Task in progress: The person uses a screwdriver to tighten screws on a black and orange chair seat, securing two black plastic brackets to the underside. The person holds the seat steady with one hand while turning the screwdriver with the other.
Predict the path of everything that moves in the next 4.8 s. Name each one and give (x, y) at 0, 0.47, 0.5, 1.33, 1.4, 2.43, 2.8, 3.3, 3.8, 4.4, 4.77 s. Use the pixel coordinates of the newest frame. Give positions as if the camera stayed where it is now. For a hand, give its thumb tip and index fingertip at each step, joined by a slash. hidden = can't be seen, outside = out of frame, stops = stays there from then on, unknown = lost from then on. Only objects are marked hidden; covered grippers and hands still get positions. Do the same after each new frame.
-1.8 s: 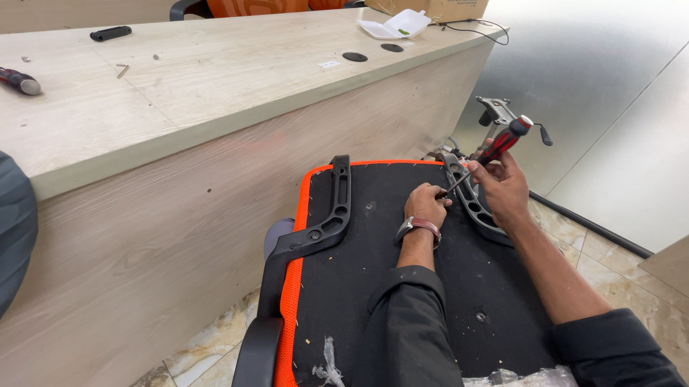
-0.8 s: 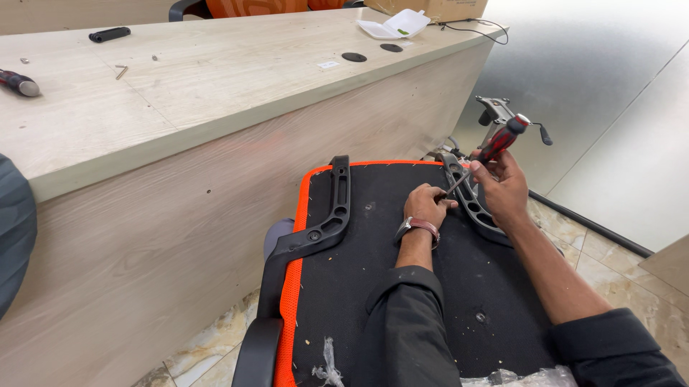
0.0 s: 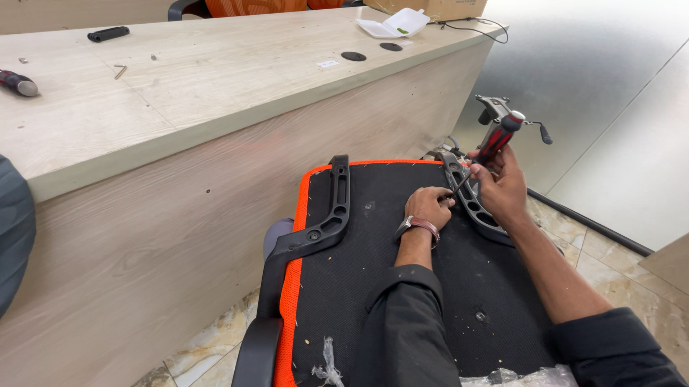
right hand: (474, 166)/(483, 141) (474, 165)/(481, 142) (474, 165)/(481, 142) (470, 167)/(490, 138) (474, 165)/(496, 137) (469, 165)/(480, 147) (476, 162)/(486, 139) (477, 163)/(490, 135) (473, 163)/(484, 140) (480, 164)/(489, 138) (468, 166)/(481, 145)

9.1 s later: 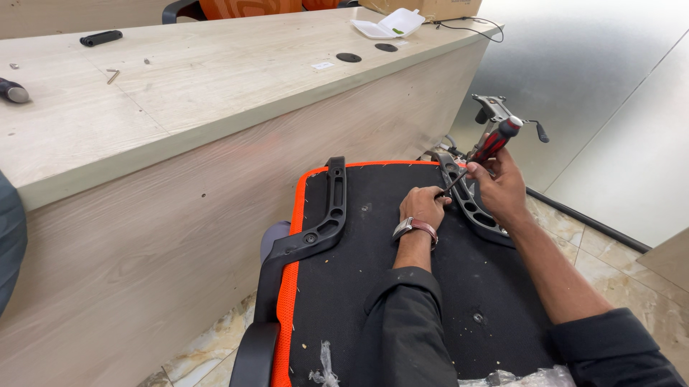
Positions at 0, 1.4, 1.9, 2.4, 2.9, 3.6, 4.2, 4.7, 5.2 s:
right hand: (472, 165)/(482, 140) (474, 162)/(478, 141) (473, 165)/(483, 139) (473, 167)/(486, 138) (473, 167)/(484, 139) (466, 167)/(484, 141) (467, 166)/(482, 155) (472, 165)/(489, 147) (469, 165)/(485, 146)

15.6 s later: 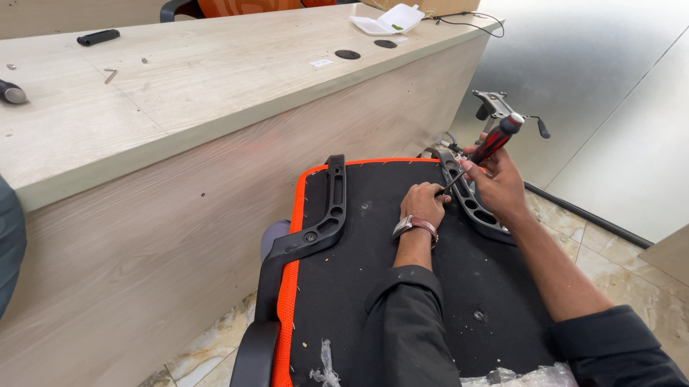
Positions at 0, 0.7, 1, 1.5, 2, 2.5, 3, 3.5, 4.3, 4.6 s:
right hand: (468, 164)/(482, 136) (467, 166)/(480, 144) (473, 166)/(476, 141) (466, 156)/(468, 137) (460, 158)/(465, 141) (462, 164)/(473, 139) (471, 163)/(479, 141) stops

